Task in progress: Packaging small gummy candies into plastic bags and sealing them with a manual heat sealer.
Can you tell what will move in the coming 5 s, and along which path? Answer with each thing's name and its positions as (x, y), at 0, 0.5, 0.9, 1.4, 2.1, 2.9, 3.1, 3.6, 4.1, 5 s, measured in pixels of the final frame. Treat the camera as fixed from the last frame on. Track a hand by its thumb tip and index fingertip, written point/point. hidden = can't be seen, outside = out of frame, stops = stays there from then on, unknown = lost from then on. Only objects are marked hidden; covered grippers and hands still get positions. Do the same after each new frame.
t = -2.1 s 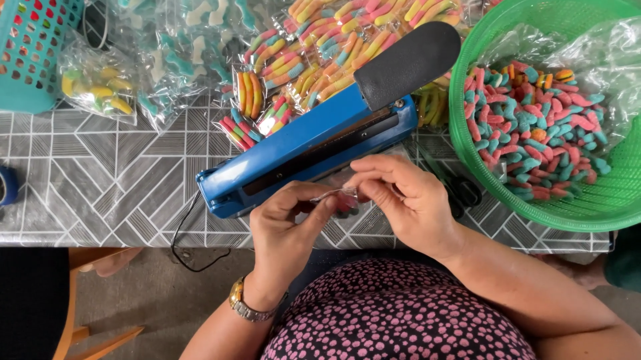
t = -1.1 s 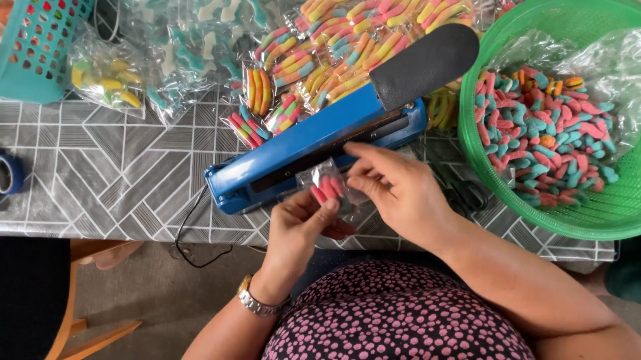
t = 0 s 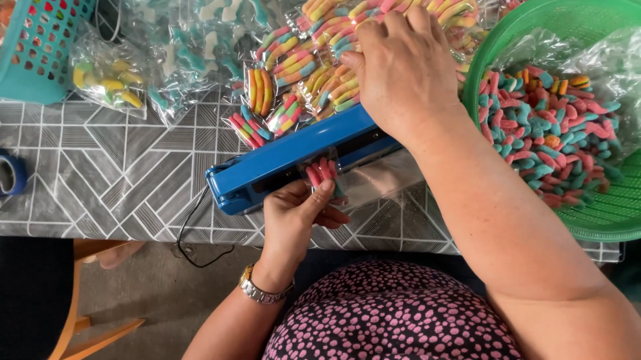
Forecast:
small clear bag of gummy worms: (322, 175) (323, 175) (323, 176) (323, 176) (324, 175) (322, 174) (321, 173) (321, 178) (324, 179) (365, 207)
blue heat sealer lever with black handle: (335, 130) (335, 131) (334, 132) (334, 133) (334, 133) (349, 112) stops
left hand: (329, 184)/(337, 193) (331, 183)/(337, 197) (335, 189)/(343, 198) (333, 193)/(341, 202) (334, 192)/(344, 193) (332, 193)/(342, 190) (330, 192)/(341, 191) (333, 190)/(339, 189) (304, 156)/(321, 176) (371, 212)/(366, 190)
right hand: (347, 55)/(367, 39) (346, 63)/(362, 38) (358, 59)/(357, 47) (356, 64)/(356, 48) (355, 66)/(354, 40) (380, 107)/(369, 112) (355, 161)/(337, 155) (341, 165)/(316, 151) (365, 168)/(352, 162) (374, 203)/(373, 203)

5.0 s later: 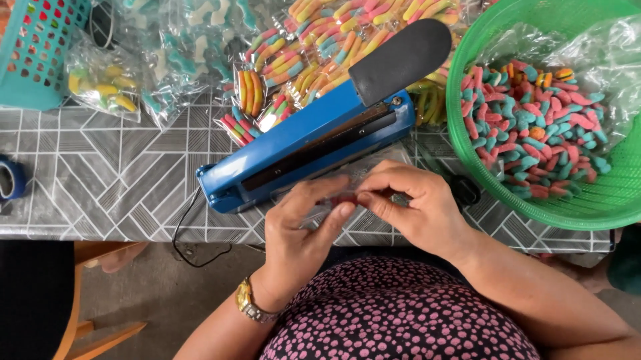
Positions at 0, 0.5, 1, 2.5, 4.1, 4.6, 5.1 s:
small clear bag of gummy worms: (348, 200) (360, 225) (375, 196) (358, 188) (378, 202) (555, 149) hidden
left hand: (353, 204)/(348, 184) (342, 228)/(344, 224) (359, 233)/(351, 204) (349, 237)/(356, 193) (373, 229)/(362, 221) (372, 240)/(378, 236) (368, 236)/(372, 229)
right hand: (357, 196)/(356, 196) (369, 217)/(367, 217) (391, 187)/(390, 190) (363, 200)/(367, 193) (371, 224)/(369, 196) (561, 162)/(559, 159) unknown

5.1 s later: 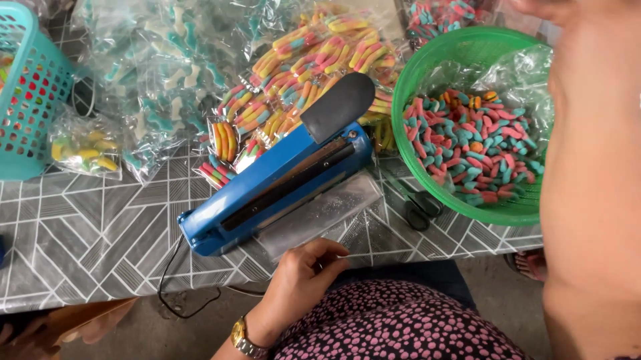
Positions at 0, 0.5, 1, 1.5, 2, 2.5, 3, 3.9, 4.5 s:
small clear plastic bag: hidden hidden hidden hidden (339, 233) (342, 243) (361, 255) (355, 262) (367, 252)
left hand: (345, 263)/(348, 256) (344, 262)/(348, 256) (320, 237)/(320, 228) (316, 232)/(318, 225) (336, 239)/(335, 238) (342, 250)/(321, 259) (316, 228)/(311, 219) (345, 262)/(347, 262) (357, 249)/(359, 247)

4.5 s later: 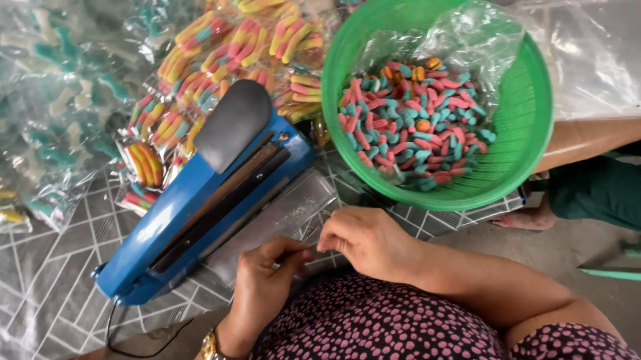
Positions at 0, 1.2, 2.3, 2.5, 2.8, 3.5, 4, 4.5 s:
small clear plastic bag: (317, 258) (315, 263) (316, 277) (316, 276) (314, 275) (319, 273) stops
small bunch of pink and blue gummy worms: hidden hidden (427, 146) (426, 147) (428, 140) (436, 147) (382, 89) (393, 90)
left hand: (308, 255)/(310, 252) (307, 258)/(317, 251) (303, 266)/(311, 266) (304, 265)/(314, 264) (304, 266)/(313, 262) (309, 265)/(318, 260) stops
right hand: (316, 246)/(329, 243) (420, 167)/(414, 164) (424, 161)/(426, 136) (430, 158)/(425, 142) (430, 150)/(423, 134) (440, 155)/(441, 150) (390, 100)/(386, 86) (396, 102)/(388, 93)

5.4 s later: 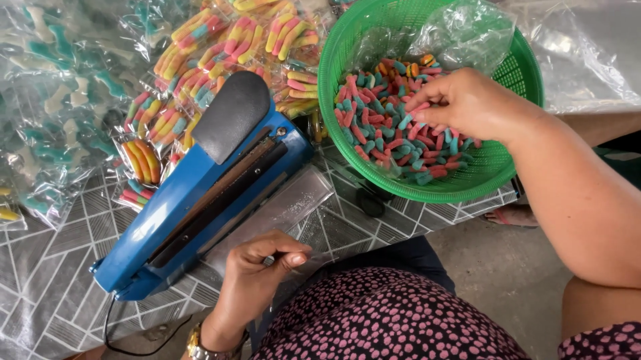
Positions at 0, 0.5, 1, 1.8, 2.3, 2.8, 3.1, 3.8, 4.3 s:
small clear plastic bag: (311, 264) (314, 247) (322, 226) (312, 223) (318, 227) (317, 219) (314, 215) (322, 220) (324, 219)
small bunch of pink and blue gummy worms: (414, 115) (418, 114) (397, 145) (334, 197) (333, 203) (334, 200) (324, 206) (329, 215) (327, 216)
left hand: (304, 254)/(309, 251) (316, 243)/(318, 235) (314, 214)/(323, 212) (301, 215)/(312, 196) (312, 223)/(316, 198) (317, 220)/(315, 194) (321, 219)/(320, 202) (317, 218)/(308, 214) (315, 208)/(308, 207)
right hand: (416, 116)/(409, 110) (425, 111)/(417, 97) (404, 143)/(391, 125) (336, 211)/(322, 188) (336, 209)/(323, 192) (333, 211)/(326, 195) (333, 200)/(322, 198) (326, 208)/(321, 200) (331, 203)/(322, 195)

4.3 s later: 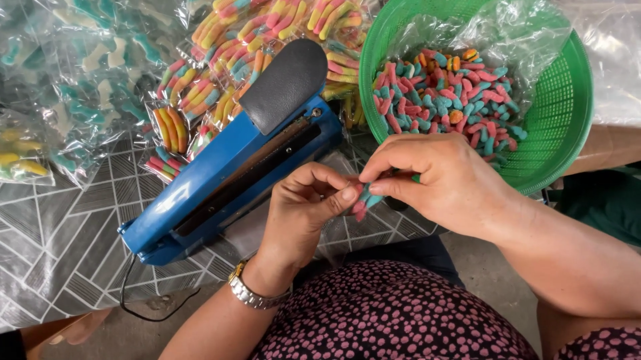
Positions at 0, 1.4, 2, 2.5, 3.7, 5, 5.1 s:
small clear plastic bag: (362, 204) (356, 210) (369, 224) (374, 212) (375, 221) (358, 218) (358, 217)
small bunch of pink and blue gummy worms: (365, 201) (355, 210) (363, 226) (366, 216) (374, 226) (354, 219) (354, 218)
pink and blue gummy worm: hidden (504, 133) (385, 192) (385, 202) (382, 211) (360, 212) (361, 211)
left hand: (353, 192)/(346, 190) (360, 233)/(365, 210) (376, 250)/(376, 232) (366, 233)/(380, 217) (366, 240)/(369, 212) (365, 236)/(374, 204) (365, 236)/(373, 202)
right hand: (371, 189)/(362, 180) (500, 125)/(501, 121) (402, 178)/(399, 166) (403, 206)/(404, 196) (402, 214)/(404, 203) (375, 215)/(373, 207) (374, 212)/(368, 200)

